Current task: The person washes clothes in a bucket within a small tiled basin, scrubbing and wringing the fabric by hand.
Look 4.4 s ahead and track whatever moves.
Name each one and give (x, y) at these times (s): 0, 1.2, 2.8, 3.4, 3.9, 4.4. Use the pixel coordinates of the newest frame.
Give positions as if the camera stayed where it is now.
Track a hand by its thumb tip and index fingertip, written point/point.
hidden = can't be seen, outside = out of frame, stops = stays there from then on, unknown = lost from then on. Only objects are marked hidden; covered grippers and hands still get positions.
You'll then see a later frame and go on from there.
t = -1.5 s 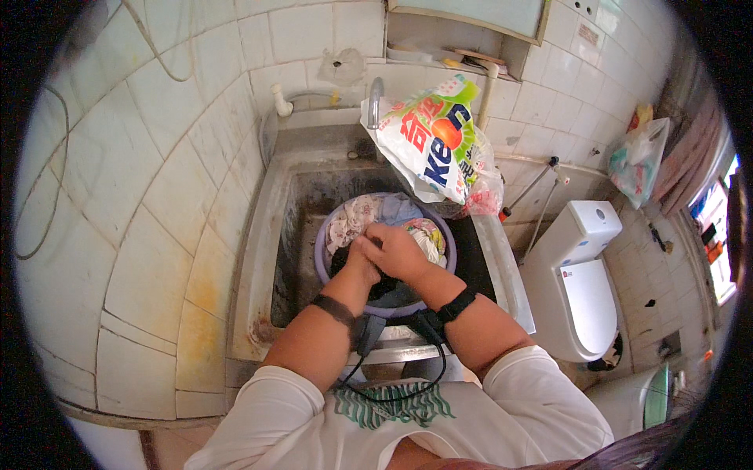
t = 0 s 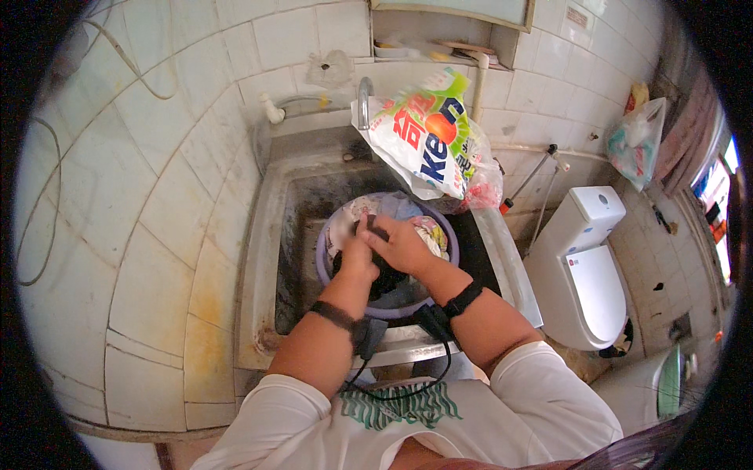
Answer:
black garment: (380, 269) (384, 265) (398, 257) (392, 255) (393, 246) (394, 247)
left hand: (362, 213)/(375, 218) (377, 220)/(394, 224) (389, 216)/(398, 226) (370, 214)/(380, 218) (359, 208)/(360, 209) (379, 232)/(376, 228)
right hand: (368, 234)/(377, 227) (379, 224)/(385, 226) (397, 214)/(402, 218) (392, 209)/(398, 215) (401, 220)/(411, 205) (404, 214)/(407, 203)

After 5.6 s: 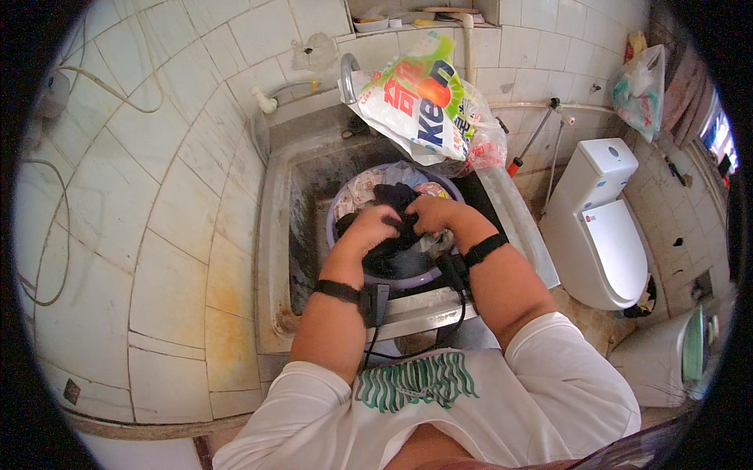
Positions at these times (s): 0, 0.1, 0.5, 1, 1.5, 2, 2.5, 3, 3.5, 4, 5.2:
black garment: (397, 220) (394, 224) (394, 228) (395, 235) (394, 223) (399, 231) (397, 241) (387, 246) (396, 234) stops
left hand: (398, 231)/(400, 218) (394, 247)/(397, 234) (395, 270)/(398, 264) (397, 228)/(397, 230) (367, 189)/(376, 184) (373, 188)/(376, 183) (366, 201)/(384, 197) (365, 200)/(382, 200) (368, 188)/(385, 191) (378, 188)/(388, 196) (379, 190)/(398, 190)
right hand: (417, 227)/(410, 213) (417, 241)/(406, 225) (426, 259)/(409, 245) (423, 261)/(414, 242) (391, 203)/(395, 190) (390, 193)/(397, 189) (367, 217)/(371, 203) (360, 224)/(366, 214) (381, 197)/(386, 193) (395, 196)/(398, 193) (382, 196)/(389, 188)

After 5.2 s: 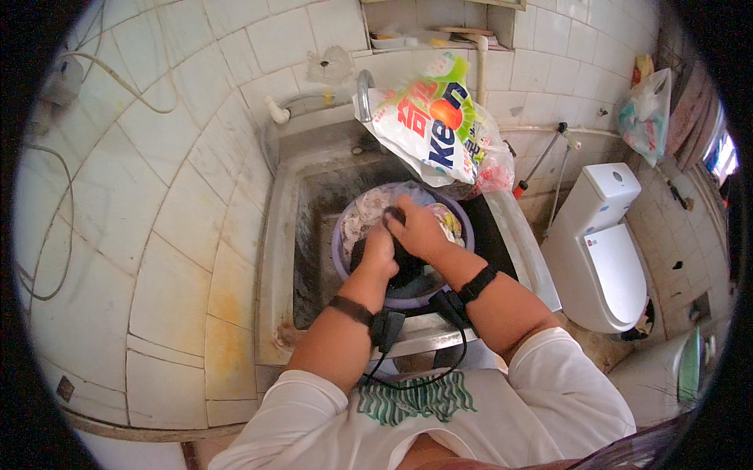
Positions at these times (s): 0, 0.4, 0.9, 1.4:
right hand: (388, 216)/(396, 208) (398, 209)/(405, 207) (395, 208)/(402, 207) (403, 207)/(410, 205)

